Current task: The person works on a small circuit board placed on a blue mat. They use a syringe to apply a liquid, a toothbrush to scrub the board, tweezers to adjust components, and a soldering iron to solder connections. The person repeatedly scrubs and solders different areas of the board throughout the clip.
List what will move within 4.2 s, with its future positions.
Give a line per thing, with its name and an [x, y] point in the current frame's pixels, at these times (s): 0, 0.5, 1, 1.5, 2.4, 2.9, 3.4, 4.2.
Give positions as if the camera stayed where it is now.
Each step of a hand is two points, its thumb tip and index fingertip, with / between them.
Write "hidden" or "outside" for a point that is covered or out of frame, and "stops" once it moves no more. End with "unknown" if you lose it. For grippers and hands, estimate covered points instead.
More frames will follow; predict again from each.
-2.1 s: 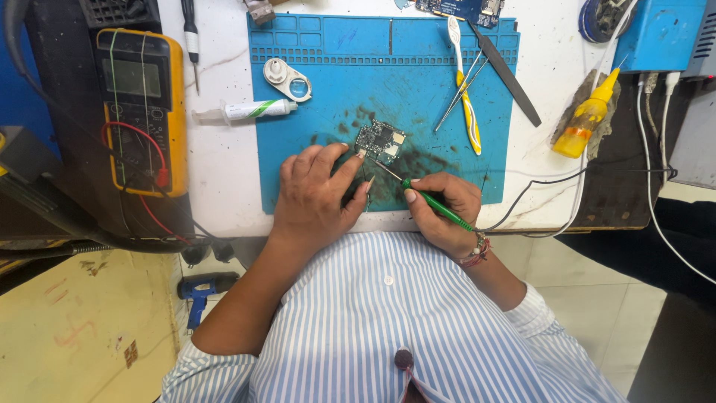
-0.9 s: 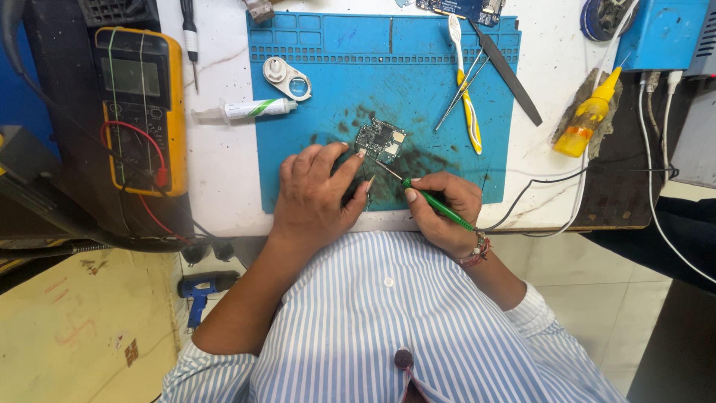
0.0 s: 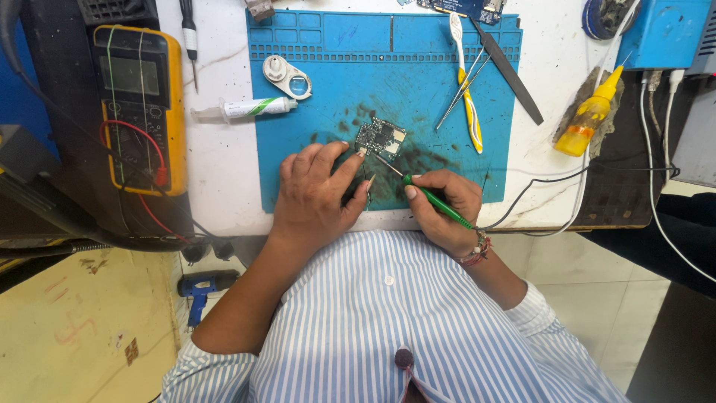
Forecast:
green soldering iron: [428, 196] [428, 196] [438, 196] [456, 184] [426, 193] stops
small circuit board: [380, 139] [380, 139] [380, 139] [388, 147] [364, 127] [364, 129] hidden hidden
right hand: [411, 187]/[416, 182] [411, 188]/[415, 183] [422, 188]/[424, 181] [453, 181]/[452, 166] [410, 186]/[419, 180] stops

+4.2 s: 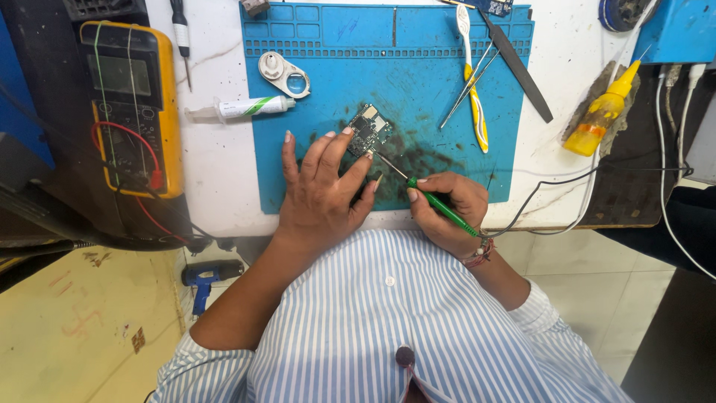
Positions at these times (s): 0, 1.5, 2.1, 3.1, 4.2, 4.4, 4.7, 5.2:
right hand: [414, 190]/[422, 183] [412, 190]/[421, 184] [412, 191]/[419, 183] [413, 188]/[420, 181] [413, 190]/[420, 183] [413, 190]/[420, 182] [413, 188]/[420, 181] [431, 182]/[435, 173]

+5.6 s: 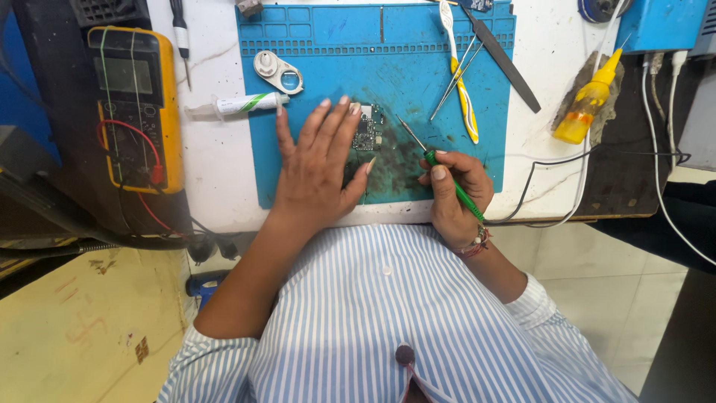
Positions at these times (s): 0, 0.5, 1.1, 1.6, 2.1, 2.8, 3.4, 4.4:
green soldering iron: [444, 174] [431, 179] stops
small circuit board: [365, 125] [362, 144] [362, 144] [362, 144] [362, 144] [361, 145] [361, 145] hidden
left hand: [366, 165]/[353, 112] [370, 173]/[342, 132] [367, 172]/[359, 157] stops
right hand: [438, 167]/[438, 155] [419, 171]/[425, 163] [414, 170]/[421, 165] stops

